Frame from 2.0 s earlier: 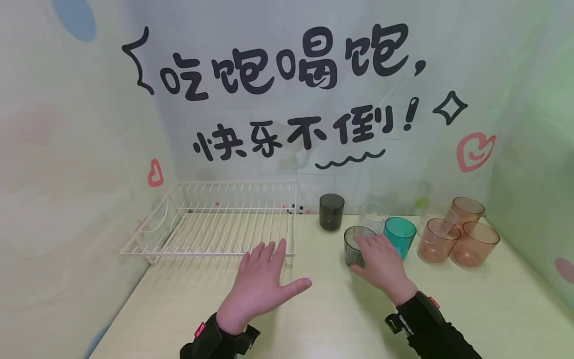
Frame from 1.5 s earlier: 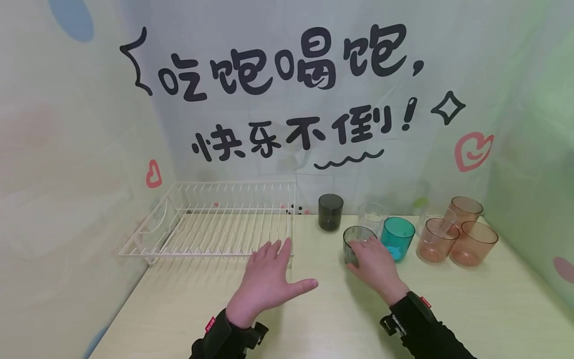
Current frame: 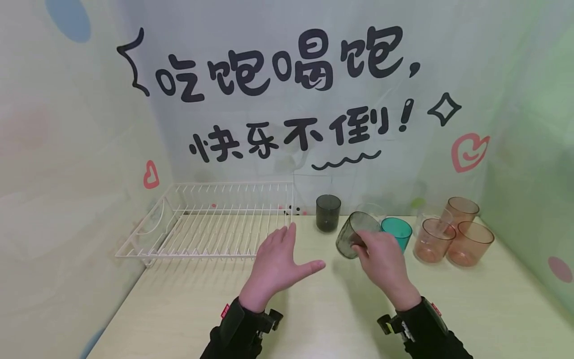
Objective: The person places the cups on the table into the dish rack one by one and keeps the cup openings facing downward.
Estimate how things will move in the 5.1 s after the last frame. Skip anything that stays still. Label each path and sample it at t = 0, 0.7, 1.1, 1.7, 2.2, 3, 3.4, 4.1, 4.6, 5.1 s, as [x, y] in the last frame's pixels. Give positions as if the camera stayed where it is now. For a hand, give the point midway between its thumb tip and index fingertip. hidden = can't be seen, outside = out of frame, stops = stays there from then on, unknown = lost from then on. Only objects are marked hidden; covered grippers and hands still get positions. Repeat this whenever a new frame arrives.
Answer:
smoky gray translucent cup: [356, 234] [353, 223] [349, 219] [341, 220] [339, 221] [336, 223] [334, 222] [325, 222] [314, 220] [296, 218]
left hand: [304, 240] [307, 232] [310, 228] [312, 223] [316, 220] [316, 221] [314, 220] [305, 219] [296, 217] [279, 216]
right hand: [347, 242] [346, 232] [346, 229] [342, 230] [340, 228] [339, 227] [337, 226] [341, 227] [345, 232] [353, 240]

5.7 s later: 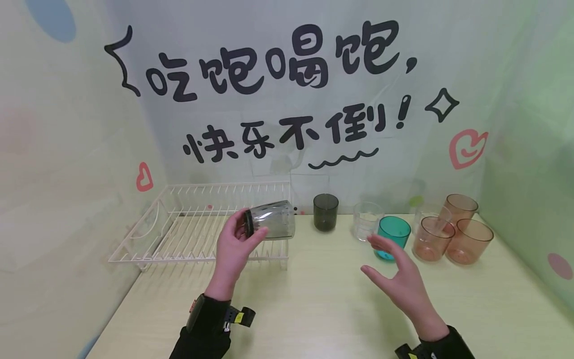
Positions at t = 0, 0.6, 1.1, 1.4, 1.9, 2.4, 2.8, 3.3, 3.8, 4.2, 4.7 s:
smoky gray translucent cup: [270, 220] [254, 220] [238, 220] [228, 220] [216, 215] [204, 207] [194, 205] [180, 198] [178, 197] [179, 200] [177, 203]
left hand: [255, 218] [241, 217] [226, 215] [219, 214] [208, 208] [198, 200] [192, 196] [175, 191] [175, 190] [175, 193] [174, 202]
right hand: [360, 248] [365, 254] [368, 258] [368, 260] [371, 262] [375, 263] [378, 264] [380, 264] [385, 262] [387, 261] [390, 262]

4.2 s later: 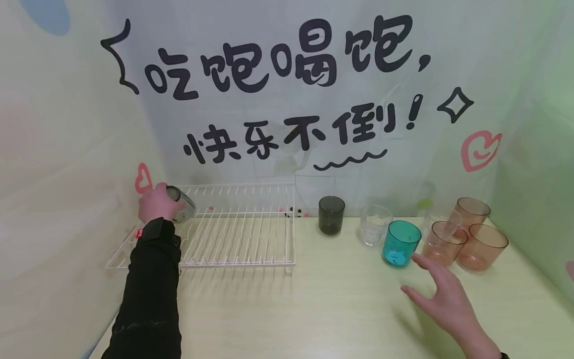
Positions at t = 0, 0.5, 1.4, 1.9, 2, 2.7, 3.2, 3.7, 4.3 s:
left hand: [176, 195] [175, 205] [173, 206] [176, 199] [178, 198] [193, 194] [209, 199] [220, 206] [231, 215]
right hand: [398, 268] [401, 269] [401, 268] [399, 257] [398, 256] [397, 251] [398, 249] stops

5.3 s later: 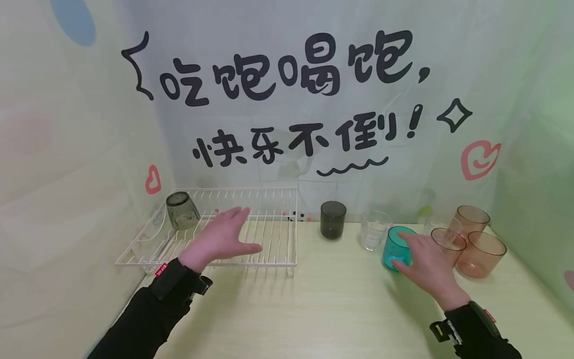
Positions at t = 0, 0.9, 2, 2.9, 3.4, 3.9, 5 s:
teal translucent cup: [399, 248] [399, 249] [391, 251] [377, 235] [372, 228] [366, 223] [349, 222]
left hand: [252, 226] [265, 228] [284, 230] [295, 225] [303, 224] [309, 223] [318, 221]
right hand: [387, 245] [388, 247] [385, 255] [378, 242] [376, 237] [372, 232] [361, 231]

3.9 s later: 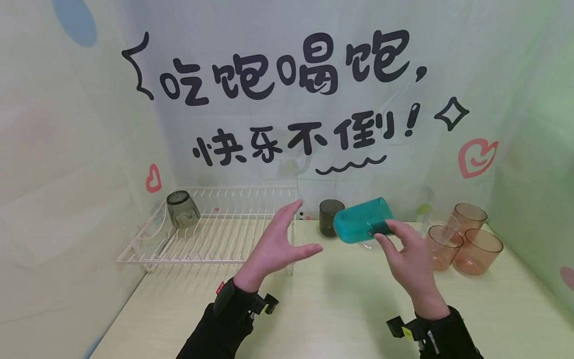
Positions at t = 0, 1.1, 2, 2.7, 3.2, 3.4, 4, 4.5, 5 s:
teal translucent cup: [363, 220] [346, 220] [343, 222] [341, 223] [341, 224] [340, 224] [335, 224] [328, 223] [318, 224]
left hand: [307, 220] [316, 219] [320, 218] [319, 218] [319, 219] [318, 219] [313, 217] [307, 217] [298, 217]
right hand: [370, 229] [358, 228] [354, 231] [352, 232] [351, 233] [352, 233] [358, 235] [359, 239] [359, 243]

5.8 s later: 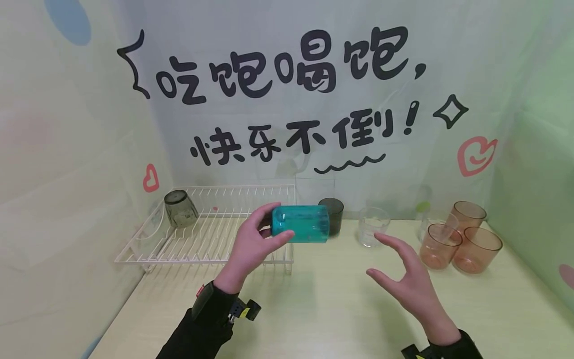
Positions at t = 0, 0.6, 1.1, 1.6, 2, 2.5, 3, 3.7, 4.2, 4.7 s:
teal translucent cup: [300, 223] [284, 222] [271, 218] [257, 207] [249, 201] [235, 199] [222, 197] [211, 201] [210, 203] [211, 207]
left hand: [283, 216] [268, 214] [258, 208] [246, 197] [240, 192] [226, 190] [216, 187] [207, 192] [207, 193] [207, 197]
right hand: [365, 251] [370, 255] [376, 258] [384, 261] [385, 262] [390, 267] [396, 269] [406, 270] [412, 269] [416, 270]

